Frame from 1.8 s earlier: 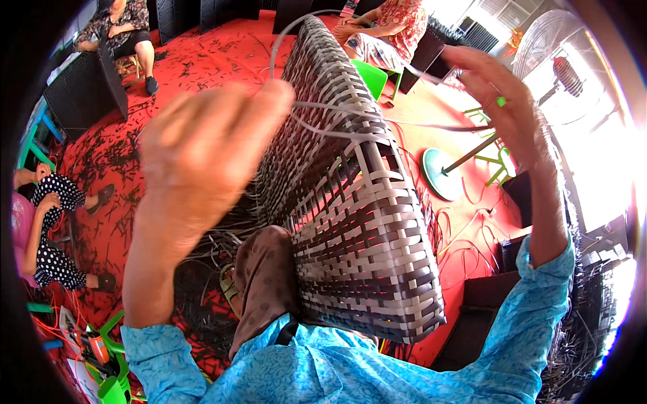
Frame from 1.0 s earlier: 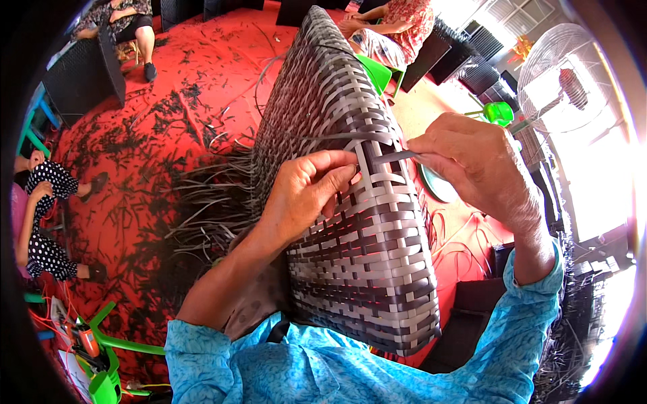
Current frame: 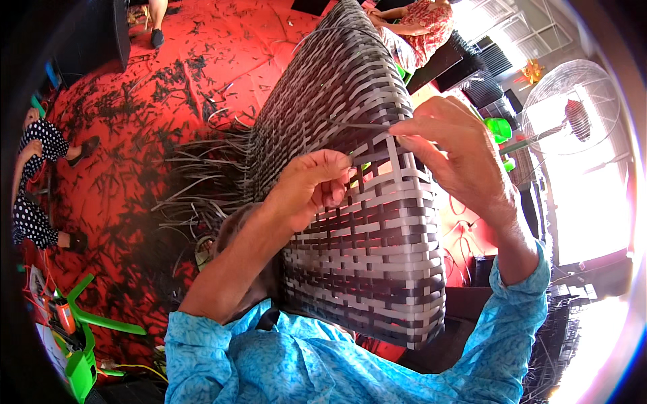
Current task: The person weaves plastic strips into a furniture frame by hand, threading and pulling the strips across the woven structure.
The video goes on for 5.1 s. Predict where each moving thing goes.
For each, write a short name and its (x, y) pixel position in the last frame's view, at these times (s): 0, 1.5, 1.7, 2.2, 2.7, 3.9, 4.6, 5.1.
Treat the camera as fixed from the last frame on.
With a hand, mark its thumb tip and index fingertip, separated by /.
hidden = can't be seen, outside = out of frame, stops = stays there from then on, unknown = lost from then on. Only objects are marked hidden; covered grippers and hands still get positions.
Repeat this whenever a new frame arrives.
woven rattan furniture panel: (346, 182) (336, 191) (336, 194) (325, 194) (323, 196) (325, 199) (320, 199) (313, 201)
long gray-brown plastic strip: (369, 127) (367, 146) (363, 150) (326, 174) (332, 171) (348, 173) (346, 176) (312, 181)
left hand: (342, 155)/(344, 163) (354, 164)/(367, 162) (354, 164)/(364, 166) (311, 173)/(319, 176) (331, 171)/(343, 183) (338, 178)/(354, 172) (338, 176)/(344, 175) (297, 179)/(303, 185)
right hand: (409, 141)/(403, 127) (383, 156)/(381, 153) (381, 162)/(378, 155) (349, 171)/(340, 162) (347, 167)/(344, 161) (357, 164)/(360, 158) (353, 167)/(356, 162) (323, 173)/(321, 168)

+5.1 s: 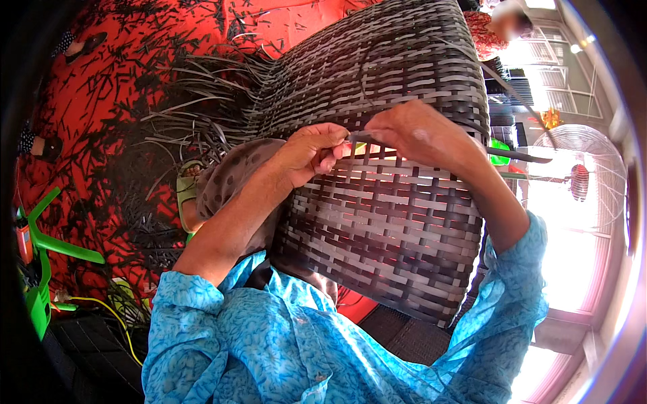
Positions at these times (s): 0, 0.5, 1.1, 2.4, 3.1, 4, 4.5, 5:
woven rattan furniture panel: (378, 160) (372, 158) (371, 160) (366, 159) (367, 159) (402, 155) (416, 148) (426, 161)
long gray-brown plastic strip: (359, 136) (372, 142) (359, 149) (347, 151) (188, 145) (290, 145) (238, 135) (451, 143)
left hand: (340, 128)/(343, 136) (361, 154)/(372, 153) (349, 146)/(348, 151) (340, 148)/(349, 145) (148, 140)/(145, 147) (273, 144)/(284, 135) (196, 126)/(202, 118) (447, 145)/(452, 134)
right hand: (381, 134)/(377, 127) (386, 132)/(389, 130) (375, 137)/(367, 132) (362, 140)/(369, 139) (394, 116)/(384, 94) (502, 124)/(500, 105) (486, 144)/(484, 129) (482, 146)/(485, 137)

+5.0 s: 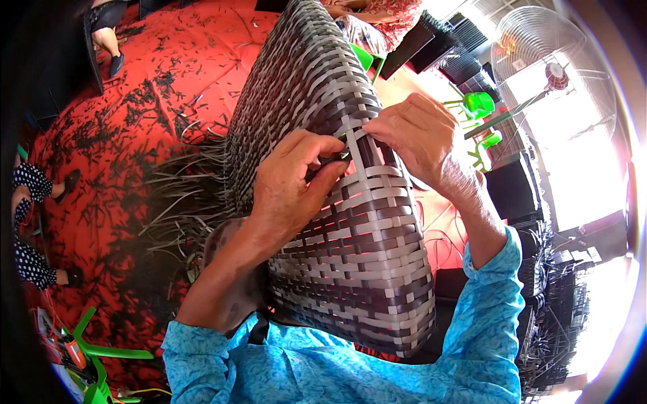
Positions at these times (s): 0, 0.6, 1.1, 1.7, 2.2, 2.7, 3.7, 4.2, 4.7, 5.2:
woven rattan furniture panel: (329, 187) (329, 184) (325, 187) (304, 197) (303, 199) (305, 195) (323, 175) (330, 173) (332, 182) (297, 183)
long gray-brown plastic strip: (342, 155) (346, 134) (324, 145) (299, 192) (262, 221) (252, 212) (253, 208) hidden hidden hidden
left hand: (340, 159)/(337, 145) (332, 135)/(330, 146) (318, 141)/(314, 148) (298, 198)/(288, 191) (258, 235)/(252, 223) (252, 213)/(248, 208) (244, 192)/(241, 182) (211, 175)/(209, 170) (328, 116)/(319, 77) (251, 102)/(252, 67)
right hand: (382, 133)/(377, 122) (362, 138)/(363, 131) (363, 118)/(369, 92) (356, 143)/(369, 92) (377, 138)/(383, 87) (384, 143)/(389, 89) (395, 125)/(402, 91) (398, 222)/(369, 171) (340, 228)/(307, 180) (292, 192)/(270, 176)

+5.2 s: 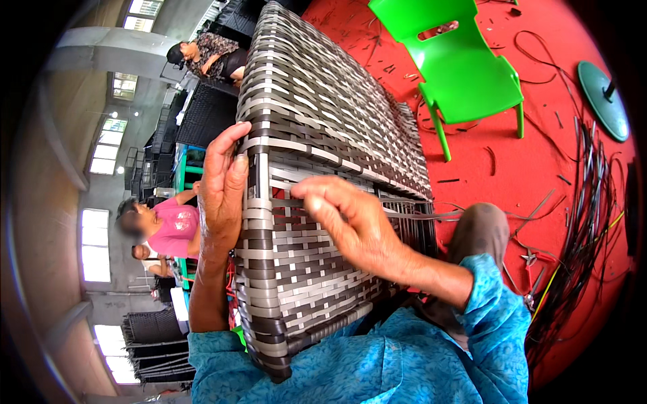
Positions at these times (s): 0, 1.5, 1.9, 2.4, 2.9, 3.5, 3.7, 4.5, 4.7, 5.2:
woven rattan furniture panel: (329, 187) (326, 216) (325, 214) (315, 188) (306, 183) (297, 212) (296, 205) (304, 216) (321, 201) (307, 207)
long gray-brown plastic strip: hidden (279, 168) (280, 167) (285, 167) (296, 164) (303, 133) (279, 138) (262, 122) (283, 108) (422, 95)
left hand: (240, 154)/(241, 122) (210, 164)/(220, 145) (213, 164)/(221, 143) (227, 166)/(228, 136) (236, 163)/(243, 132) (284, 151)/(284, 132) (290, 155)/(280, 133) (265, 162)/(243, 128) (312, 122)/(310, 87) (338, 124)/(319, 121)
right hand: (311, 200)/(300, 188) (307, 164)/(309, 181) (308, 162)/(306, 177) (311, 158)/(314, 174) (322, 157)/(320, 166) (316, 111)/(322, 122) (263, 122)/(285, 127) (240, 110)/(262, 89) (218, 119)/(223, 70) (541, 74)/(457, 36)

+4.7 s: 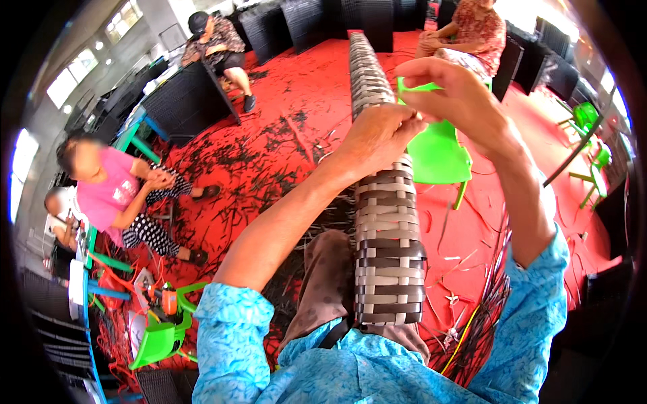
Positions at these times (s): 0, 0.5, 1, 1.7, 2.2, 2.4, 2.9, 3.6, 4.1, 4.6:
woven rattan furniture panel: (384, 182) (367, 185) (355, 182) (323, 190) (322, 187) (329, 187) (341, 183) (347, 163) (341, 161) (336, 162)
long gray-brown plastic strip: (420, 113) (472, 142) (437, 171) (335, 242) (312, 261) (305, 271) (337, 268) (314, 252) (312, 255) (319, 256)
left hand: (421, 129)/(419, 112) (446, 136)/(428, 130) (362, 87)/(366, 91) (253, 97)/(272, 97) (238, 100)/(257, 99) (244, 101)/(264, 99) (254, 108)/(275, 114) (333, 209)/(332, 191) (338, 211)/(334, 194) (338, 216)/(339, 196)
right hand: (406, 92)/(404, 70) (516, 148)/(480, 126) (523, 272)/(522, 275) (493, 355)/(494, 356) (492, 368)/(493, 370) (501, 348)/(503, 346) (434, 192)/(428, 189) (314, 159)/(303, 161) (311, 165)/(301, 165) (309, 161)/(298, 161)

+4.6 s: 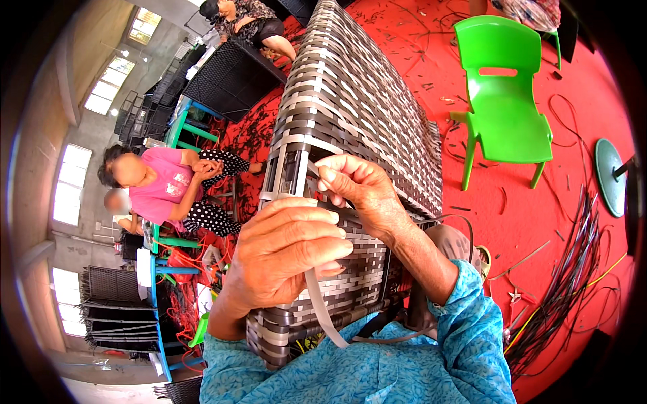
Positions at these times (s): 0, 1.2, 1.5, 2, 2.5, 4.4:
woven rattan furniture panel: (344, 187) (357, 188) (366, 185) (338, 201) (360, 207) (380, 194)
long gray-brown plastic strip: (319, 308) (371, 140) (388, 154) (374, 141) (389, 134) (327, 163)
left hand: (343, 267)/(343, 241) (429, 280)/(435, 269) (440, 284)/(444, 272) (426, 292)/(446, 276) (335, 157)/(336, 140) (321, 185)/(311, 138)
right hand: (324, 170)/(314, 166) (301, 36)/(317, 39) (351, 119)/(362, 117) (365, 137)/(377, 137) (388, 127)/(405, 128) (447, 161)/(456, 127)

